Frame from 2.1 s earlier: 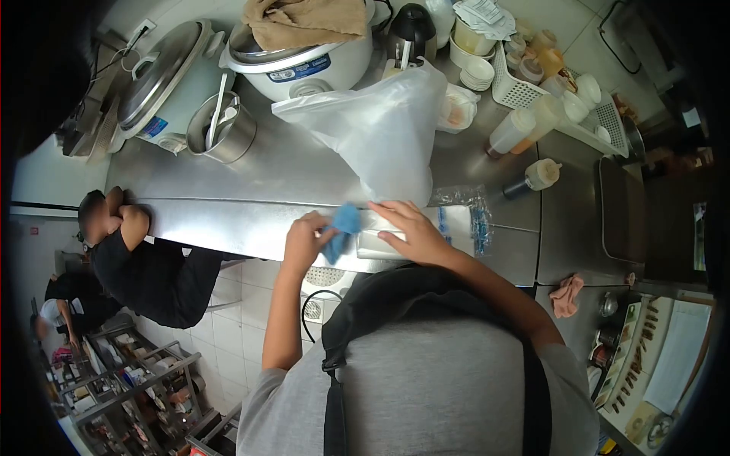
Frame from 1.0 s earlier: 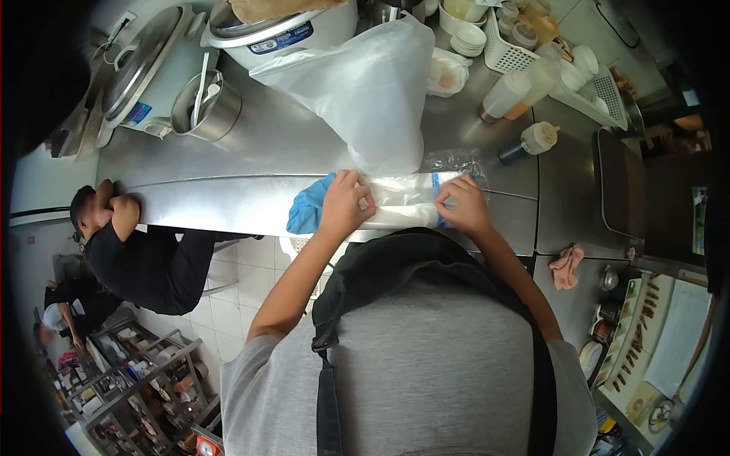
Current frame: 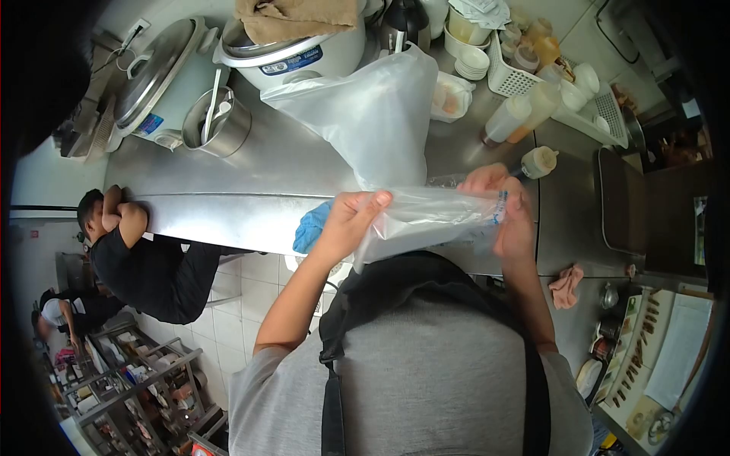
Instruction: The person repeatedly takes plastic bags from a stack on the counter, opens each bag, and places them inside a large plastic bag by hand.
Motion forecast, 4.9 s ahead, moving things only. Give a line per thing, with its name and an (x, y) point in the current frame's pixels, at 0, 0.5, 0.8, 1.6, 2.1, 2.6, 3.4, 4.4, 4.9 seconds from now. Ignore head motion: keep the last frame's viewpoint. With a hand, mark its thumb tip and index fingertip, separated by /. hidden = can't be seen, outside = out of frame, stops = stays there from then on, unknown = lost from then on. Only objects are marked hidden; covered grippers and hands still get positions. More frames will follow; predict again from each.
clear plastic bag: (429, 220) (417, 154) (361, 91) (374, 98) (372, 104) (361, 116) stops
clear plastic bag: hidden hidden hidden (342, 214) (350, 236) (332, 230) (366, 244) (384, 225) (405, 200)
left hand: (387, 199)/(391, 213) (387, 191)/(383, 224) (315, 136)/(342, 156) (347, 151)/(358, 155) (362, 181)/(362, 175) (340, 189)/(336, 181) (378, 217)/(395, 203) (380, 174)/(365, 209) (375, 173)/(393, 194)
right hand: (517, 192)/(492, 213) (511, 152)/(494, 181) (452, 228)/(455, 260) (420, 131)/(407, 140) (424, 171)/(421, 159) (432, 190)/(440, 170) (426, 213)/(432, 205) (435, 179)/(416, 180) (474, 176)/(438, 173)

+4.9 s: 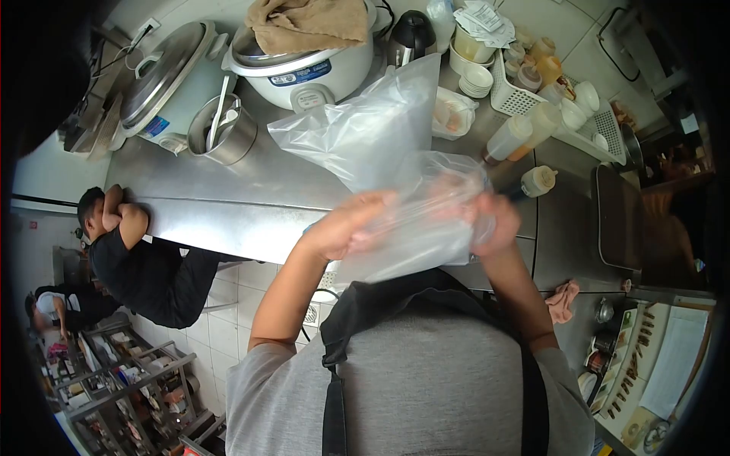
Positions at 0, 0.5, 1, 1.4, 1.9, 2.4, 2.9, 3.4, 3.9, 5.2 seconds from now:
blue cloth: (312, 238) (312, 238) (312, 238) (312, 238) (312, 238) (332, 235) (335, 253) (306, 234) stops
clear plastic bag: (415, 222) (375, 167) (364, 111) (370, 122) (378, 150) (370, 142) (370, 142) (370, 142) (370, 142) hidden
clear plastic bag: hidden hidden hidden hidden hidden hidden hidden (399, 253) (422, 252) (425, 184)
left hand: (382, 191)/(398, 212) (293, 125)/(325, 119) (357, 170)/(366, 169) (360, 188)/(368, 188) (362, 196)/(361, 198) (320, 229)/(312, 221) (336, 239)/(324, 244) (377, 235)/(378, 223) (381, 234)/(383, 218) (322, 127)/(348, 133)
right hand: (478, 198)/(444, 195) (498, 86)/(459, 80) (421, 142)/(409, 141) (436, 179)/(429, 167) (425, 179)/(421, 170) (427, 209)/(426, 197) (351, 245)/(361, 242) (436, 239)/(440, 236) (457, 238)/(461, 229) (512, 66)/(505, 86)

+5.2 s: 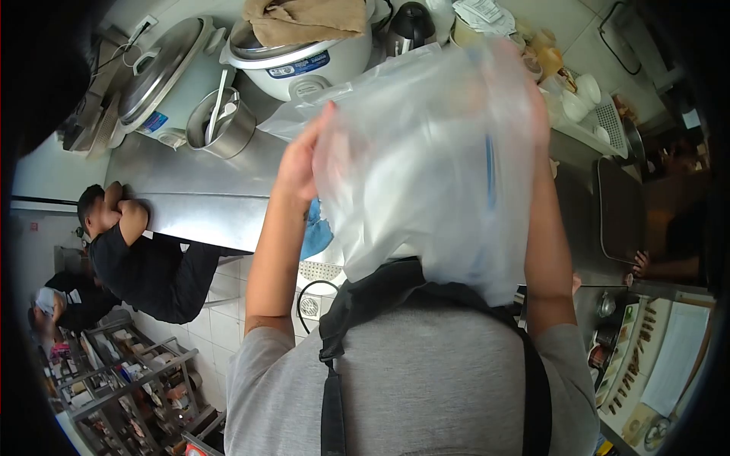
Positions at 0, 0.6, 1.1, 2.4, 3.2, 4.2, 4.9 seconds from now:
clear plastic bag: (424, 171) (372, 117) (376, 122) (375, 130) (375, 130) (375, 130) hidden
clear plastic bag: hidden hidden hidden (410, 225) (427, 232) (420, 199) (380, 126)
left hand: (319, 116)/(346, 121) (359, 170)/(369, 173) (369, 187)/(377, 189) (381, 231)/(382, 224) (390, 210)/(398, 197) (358, 148)/(375, 167) (364, 166)/(374, 168)
right hand: (511, 53)/(505, 72) (428, 151)/(422, 154) (433, 180)/(430, 162) (443, 230)/(442, 216) (495, 214)/(496, 204) (528, 98)/(525, 132) (425, 146)/(412, 152)

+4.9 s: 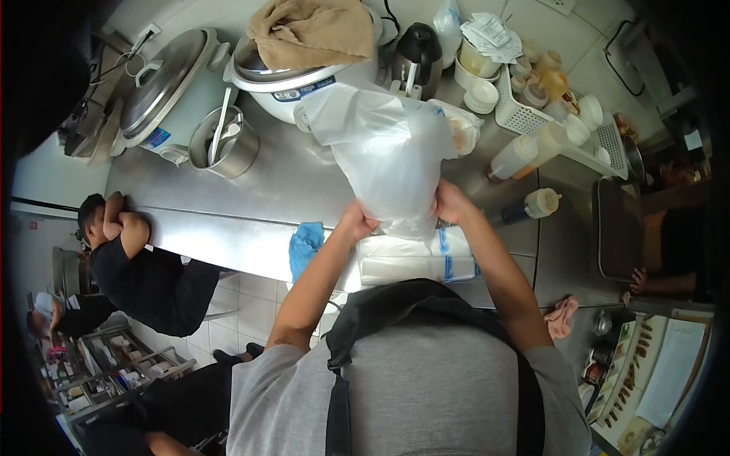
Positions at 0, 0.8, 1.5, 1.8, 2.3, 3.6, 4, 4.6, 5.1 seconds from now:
blue cloth: (305, 247) (305, 247) (305, 247) (305, 247) (305, 247) (324, 254) (319, 258) stops
clear plastic bag: hidden hidden hidden hidden hidden hidden (429, 278) (539, 328) (592, 386)
left hand: (368, 193)/(379, 195) (368, 211)/(368, 210) outside outside (322, 374)/(322, 365) (301, 256)/(296, 243) (389, 258)/(388, 250) (401, 246)/(402, 250) (324, 191)/(370, 213)
right hand: (430, 175)/(416, 181) (430, 194)/(429, 181) (480, 316)/(480, 310) (511, 387)/(507, 376) (508, 371)/(509, 358) (444, 253)/(445, 238) (458, 260)/(461, 257) (504, 258)/(509, 258) (475, 315)/(484, 329)

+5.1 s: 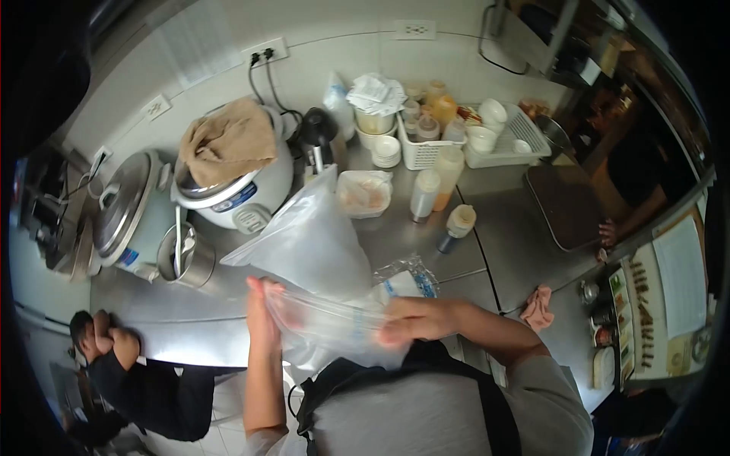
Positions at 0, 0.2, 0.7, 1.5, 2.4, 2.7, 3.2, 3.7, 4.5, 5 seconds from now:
clear plastic bag: (336, 327) (259, 305) (261, 229) (299, 243) (297, 249) (297, 249) (297, 249) (297, 249) hidden hidden
clear plastic bag: hidden hidden hidden hidden (348, 317) (339, 330) (325, 334) (307, 330) (301, 241) (303, 240)
left hand: (249, 275)/(289, 284) (285, 283)/(303, 304) (283, 259)/(294, 253) (332, 291)/(331, 293) (343, 327)/(342, 318) (332, 316)/(333, 308) (322, 297)/(314, 322) (315, 294)/(329, 307) (313, 272)/(324, 266) (323, 291)/(328, 287)
right hand: (381, 333)/(405, 344) (426, 251)/(406, 298) (341, 204)/(331, 227) (368, 266)/(361, 248) (396, 303)/(401, 299) (413, 300)/(414, 293) (416, 278)/(413, 296) (413, 248)/(421, 274) (356, 240)/(351, 250) (365, 259)/(361, 248)

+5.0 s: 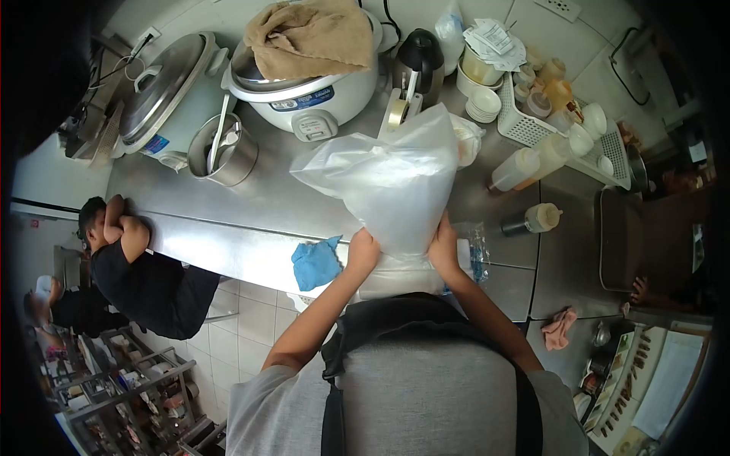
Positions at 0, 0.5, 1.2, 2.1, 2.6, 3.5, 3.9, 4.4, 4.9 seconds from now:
clear plastic bag: hidden hidden (411, 268) (423, 291) (398, 298) (373, 144) (385, 165) (388, 179) (387, 170)
left hand: (374, 231)/(380, 227) (380, 222)/(384, 211) (384, 267)/(387, 257) (380, 266)/(388, 262) (329, 223)/(350, 235) (359, 186)/(373, 187) (360, 199)/(372, 194) (379, 217)/(379, 206) (316, 220)/(310, 206)
right hand: (435, 216)/(435, 201) (421, 209)/(423, 197) (443, 273)/(443, 264) (483, 270)/(481, 265) (473, 297)/(472, 320) (434, 168)/(424, 186) (442, 196)/(432, 195) (434, 211)/(432, 196) (455, 237)/(455, 220)

